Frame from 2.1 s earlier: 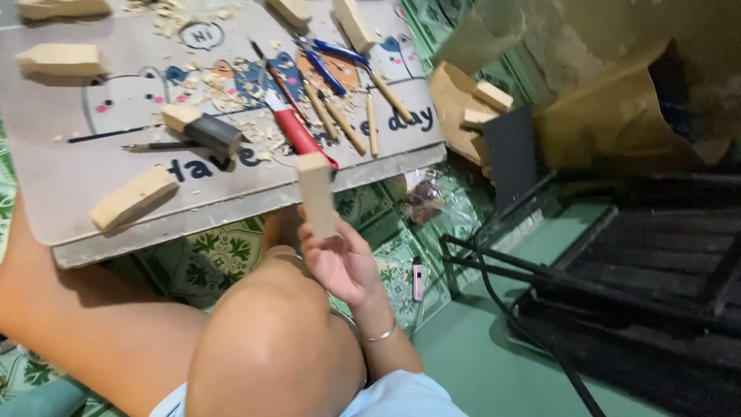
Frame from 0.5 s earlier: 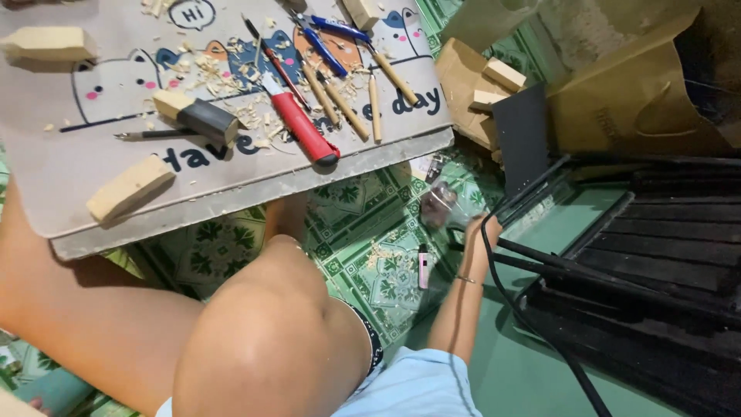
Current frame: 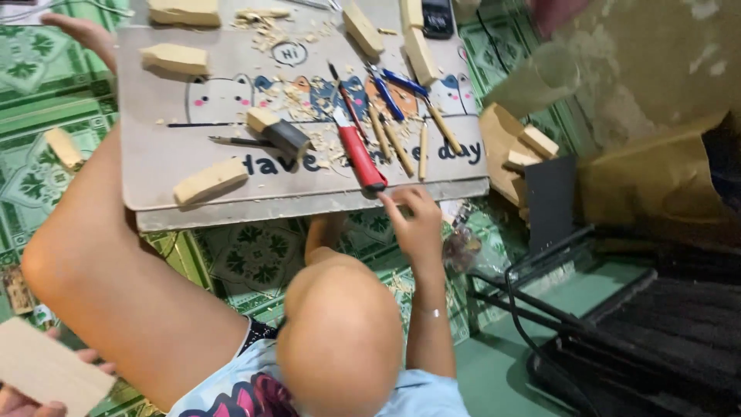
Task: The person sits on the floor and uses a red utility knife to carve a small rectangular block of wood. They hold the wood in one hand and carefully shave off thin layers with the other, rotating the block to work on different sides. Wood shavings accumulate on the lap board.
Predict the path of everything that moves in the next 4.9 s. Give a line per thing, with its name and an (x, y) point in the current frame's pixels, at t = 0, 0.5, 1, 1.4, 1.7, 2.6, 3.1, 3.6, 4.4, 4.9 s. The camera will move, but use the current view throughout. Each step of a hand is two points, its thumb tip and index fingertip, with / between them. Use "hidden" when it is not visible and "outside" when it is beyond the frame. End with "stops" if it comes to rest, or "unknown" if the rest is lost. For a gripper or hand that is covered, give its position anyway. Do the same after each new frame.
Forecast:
red utility knife: (359, 154) (348, 157) (349, 155) (300, 167) (287, 159) (41, 123) (209, 134) (475, 184) (499, 196) (495, 223)
plain rectangular wood block: (49, 371) (59, 391) outside outside outside outside hidden hidden (229, 245) (204, 232)
left hand: (17, 406)/(7, 336) outside/(49, 365) (62, 316)/(17, 300) (50, 55)/(30, 29) (24, 45)/(37, 53) outside outside outside/(5, 146) (238, 224)/(228, 210) (217, 206)/(215, 200)
right hand: (382, 196)/(386, 197) (359, 178)/(375, 162) (362, 181)/(353, 181) (316, 183)/(308, 186) (309, 174)/(298, 181) (97, 135)/(78, 149) (221, 145)/(208, 136) (442, 166)/(472, 167) (493, 167)/(485, 185) (487, 197)/(479, 217)

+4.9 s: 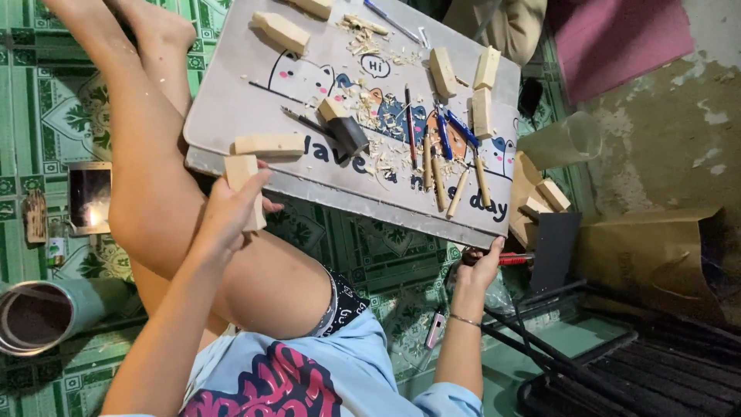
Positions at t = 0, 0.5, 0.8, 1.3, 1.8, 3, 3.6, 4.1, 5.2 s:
red utility knife: (509, 258) (505, 283) (501, 264) (506, 291) (513, 189) (533, 288) (389, 224) (405, 236) (401, 236)
plain rectangular wood block: (245, 191) (207, 168) (200, 180) (165, 199) (289, 236) (239, 240) (331, 209) (344, 224) (348, 226)
cat-print lap board: (361, 104) (359, 111) (357, 113) (347, 122) (351, 119) (369, 169) stops
left hand: (265, 170)/(262, 165) (221, 149)/(220, 140) (215, 155)/(221, 153) (182, 178)/(166, 161) (307, 222)/(307, 205) (272, 243)/(254, 225) (336, 192)/(341, 170) (340, 194)/(361, 182) (340, 198)/(356, 188)
right hand: (505, 233)/(492, 250) (492, 269)/(482, 279) (482, 268)/(483, 277) (493, 284)/(483, 301) (488, 179)/(499, 195) (520, 277)/(530, 281) (378, 230)/(393, 204) (403, 243)/(404, 214) (395, 243)/(397, 217)

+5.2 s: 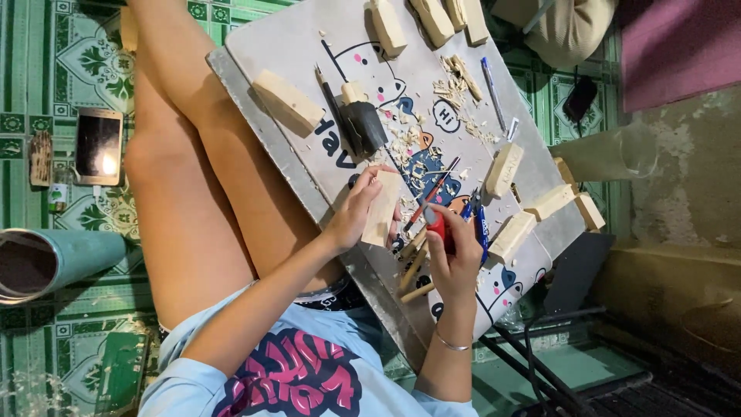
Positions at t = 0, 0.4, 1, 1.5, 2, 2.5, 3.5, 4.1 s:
red utility knife: (437, 226) (436, 222) (406, 244) (398, 247) (410, 237) (422, 229) (422, 231) (433, 216)
plain rectangular wood block: (381, 207) (385, 205) (372, 196) (372, 194) (388, 203) (389, 205) (391, 203) (388, 196)
left hand: (378, 176)/(395, 170) (381, 177)/(395, 165) (364, 174)/(386, 160) (371, 177)/(385, 151) (383, 185)/(402, 158) (385, 187)/(404, 160) (385, 186)/(400, 159) (386, 183)/(400, 153)
right hand: (429, 233)/(435, 206) (430, 227)/(430, 204) (389, 247)/(394, 218) (382, 251)/(389, 237) (390, 241)/(405, 224) (400, 232)/(421, 218) (401, 227)/(423, 217) (416, 216)/(433, 213)

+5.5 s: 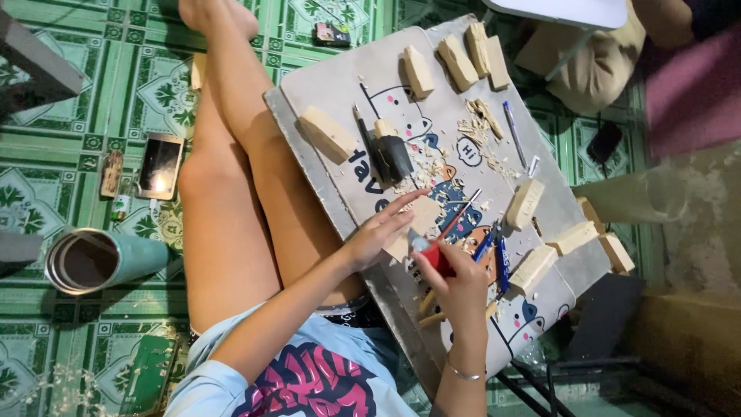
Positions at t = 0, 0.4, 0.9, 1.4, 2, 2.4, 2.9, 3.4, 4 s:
red utility knife: (431, 254) (429, 255) (527, 268) (544, 243) (533, 226) (494, 250) (431, 267) (446, 243) (424, 240)
plain rectangular wood block: (411, 226) (407, 225) (404, 213) (425, 202) stops
partly carved wood block: (523, 203) (523, 203) (523, 203) (523, 203) (522, 204) (461, 214) (425, 232) (391, 211) (394, 217)
left hand: (409, 211)/(422, 187) (401, 210)/(414, 185) (402, 214)/(403, 177) (422, 245)/(417, 181) (404, 228)/(415, 192) (404, 223)/(424, 217) (385, 214)/(397, 224) (380, 205)/(385, 201) (379, 203)/(391, 182)
right hand: (413, 255)/(435, 242) (412, 257)/(429, 240) (509, 247)/(528, 258) (519, 229)/(542, 241) (515, 220)/(519, 233) (473, 237)/(470, 238) (437, 238)/(412, 255) (437, 228)/(423, 231) (417, 246)/(425, 230)

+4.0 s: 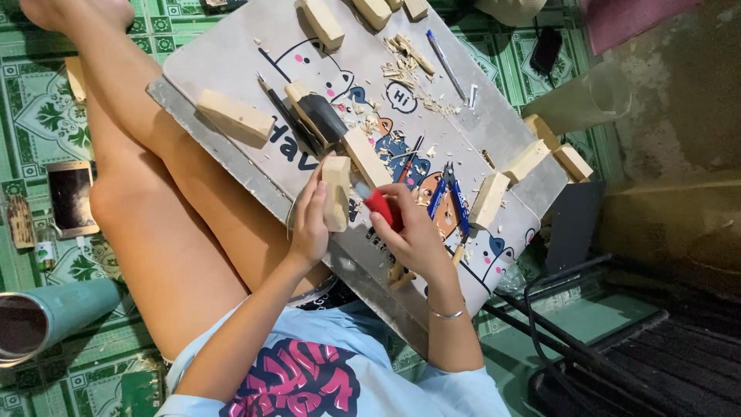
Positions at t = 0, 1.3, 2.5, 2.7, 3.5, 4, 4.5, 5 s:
red utility knife: (379, 205) (377, 222) (363, 238) (366, 236) (364, 231) (374, 217) (362, 231) (398, 199)
partly carved wood block: (336, 192) (330, 194) (330, 190) (329, 189) (329, 189) (338, 200) (333, 189) (346, 205)
left hand: (318, 180)/(328, 152) (306, 183)/(324, 149) (303, 185)/(319, 152) (302, 184)/(317, 150) (303, 185)/(316, 151) (316, 191)/(331, 157) (307, 186)/(321, 154) (321, 194)/(338, 161)
right hand: (373, 214)/(377, 193) (360, 230)/(357, 197) (349, 251)/(349, 224) (353, 250)/(351, 222) (351, 244)/(351, 215) (358, 230)/(361, 204) (349, 242)/(350, 216) (378, 209)/(380, 187)

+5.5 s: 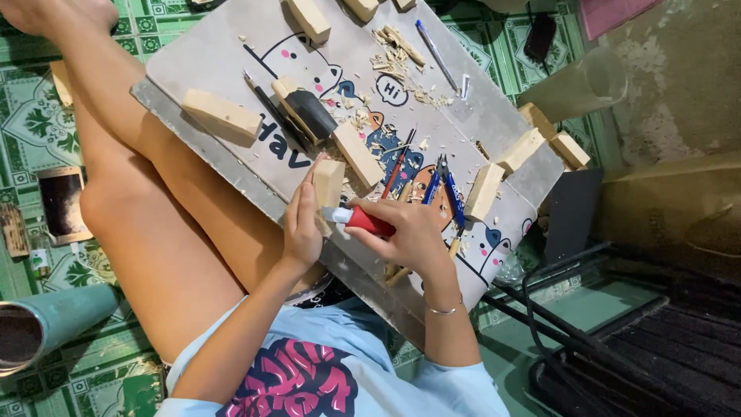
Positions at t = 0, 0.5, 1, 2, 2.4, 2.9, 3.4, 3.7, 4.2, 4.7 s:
red utility knife: (365, 221) (365, 203) (404, 191) (367, 230) (363, 230) (368, 225) (377, 210) (429, 184) (435, 157) (361, 6)
partly carved wood block: (328, 193) (334, 198) (341, 195) (322, 201) (320, 197) (325, 194) (337, 197) (402, 157) (449, 139) (449, 139)
left hand: (304, 185)/(321, 153) (323, 195)/(343, 164) (328, 194)/(333, 174) (304, 183)/(322, 161) (300, 180)/(322, 154) (308, 189)/(323, 166) (332, 198)/(329, 163) (355, 218)/(336, 166) (371, 223)/(374, 211) (372, 228)/(369, 218)
right hand: (349, 234)/(353, 204) (358, 201)/(367, 176) (387, 196)/(405, 163) (353, 243)/(354, 217) (351, 246)/(353, 217) (357, 226)/(361, 208) (347, 231)/(363, 202) (400, 187)/(419, 169) (407, 142)/(423, 138) (357, 15)/outside

